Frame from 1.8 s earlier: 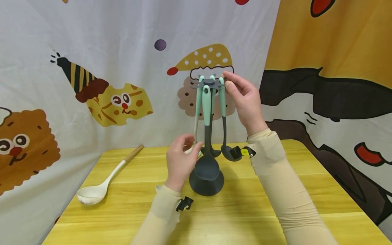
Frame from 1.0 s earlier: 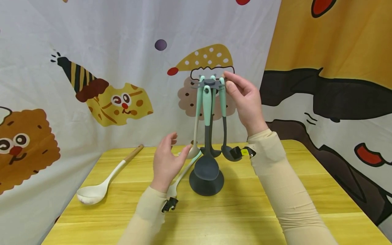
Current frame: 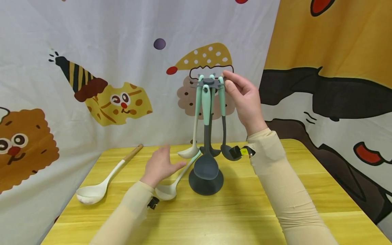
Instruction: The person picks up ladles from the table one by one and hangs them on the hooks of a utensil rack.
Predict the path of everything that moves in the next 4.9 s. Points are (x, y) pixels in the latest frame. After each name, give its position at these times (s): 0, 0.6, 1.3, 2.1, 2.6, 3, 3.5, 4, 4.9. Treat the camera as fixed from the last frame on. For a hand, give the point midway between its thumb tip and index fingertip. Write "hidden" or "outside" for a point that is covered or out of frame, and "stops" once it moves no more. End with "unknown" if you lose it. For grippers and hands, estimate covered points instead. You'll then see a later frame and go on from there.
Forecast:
white ladle with mint handle: (181, 174) (181, 174) (181, 176) (181, 175) (182, 173) (182, 173) (181, 168) (178, 164) (170, 153)
left hand: (179, 156) (181, 171) (178, 177) (179, 174) (181, 174) (181, 177) (177, 174) (173, 171) (167, 163)

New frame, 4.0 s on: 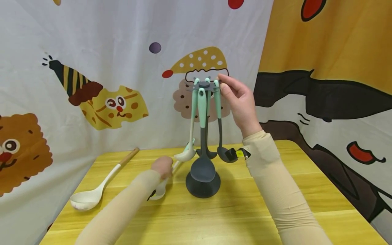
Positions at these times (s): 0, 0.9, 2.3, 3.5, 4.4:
white ladle with mint handle: (175, 167) (167, 156) (158, 135) (166, 131) (177, 135)
left hand: (169, 174) (163, 166) (159, 148) (169, 147) (179, 154)

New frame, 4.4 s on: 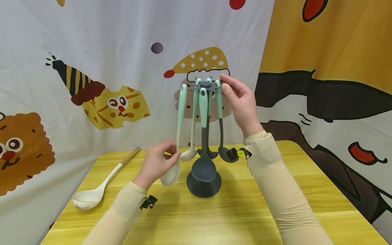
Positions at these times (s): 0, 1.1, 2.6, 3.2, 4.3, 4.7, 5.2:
white ladle with mint handle: (178, 135) (188, 134) (193, 134) stops
left hand: (181, 153) (190, 150) (192, 149) (183, 145) (164, 150) (154, 150) (141, 152)

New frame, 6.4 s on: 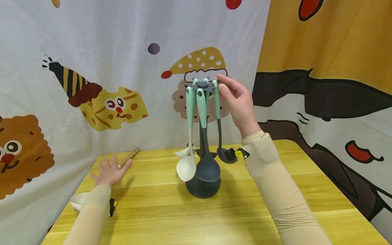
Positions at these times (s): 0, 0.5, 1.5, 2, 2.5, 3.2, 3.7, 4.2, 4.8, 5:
white ladle with wooden handle: (107, 179) (107, 179) (107, 178) (108, 179) (108, 175) (117, 166) (126, 163) (132, 159) (135, 159) (136, 160)
left hand: (122, 159) (120, 164) (111, 177) (110, 179) (110, 176) (119, 167) (128, 162) (133, 161) (138, 163) (140, 165)
right hand: (220, 81) (219, 81) (220, 81) (220, 81) (220, 81) (219, 81) (219, 81) (224, 82) (232, 94) (233, 102)

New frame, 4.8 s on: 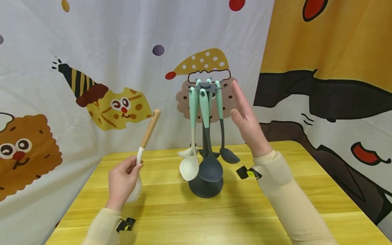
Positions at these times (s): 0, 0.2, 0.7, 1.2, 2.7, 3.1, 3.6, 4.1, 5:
white ladle with wooden handle: (139, 158) (140, 159) (151, 161) (163, 160) (192, 164) (197, 164) (212, 155) (223, 149) (230, 144)
left hand: (142, 162) (144, 164) (157, 169) (170, 170) (197, 175) (202, 175) (198, 172) (189, 173) (168, 176)
right hand: (234, 94) (235, 102) (231, 117) (219, 130) (193, 154) (197, 153) (213, 142) (224, 132) (228, 124)

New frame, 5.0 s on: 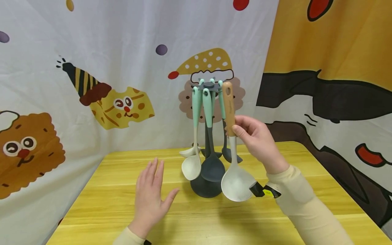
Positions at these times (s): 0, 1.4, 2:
white ladle with wooden handle: (233, 144) (238, 135) (233, 136)
left hand: (171, 175) (158, 176) (159, 176)
right hand: (231, 124) (233, 116) (230, 116)

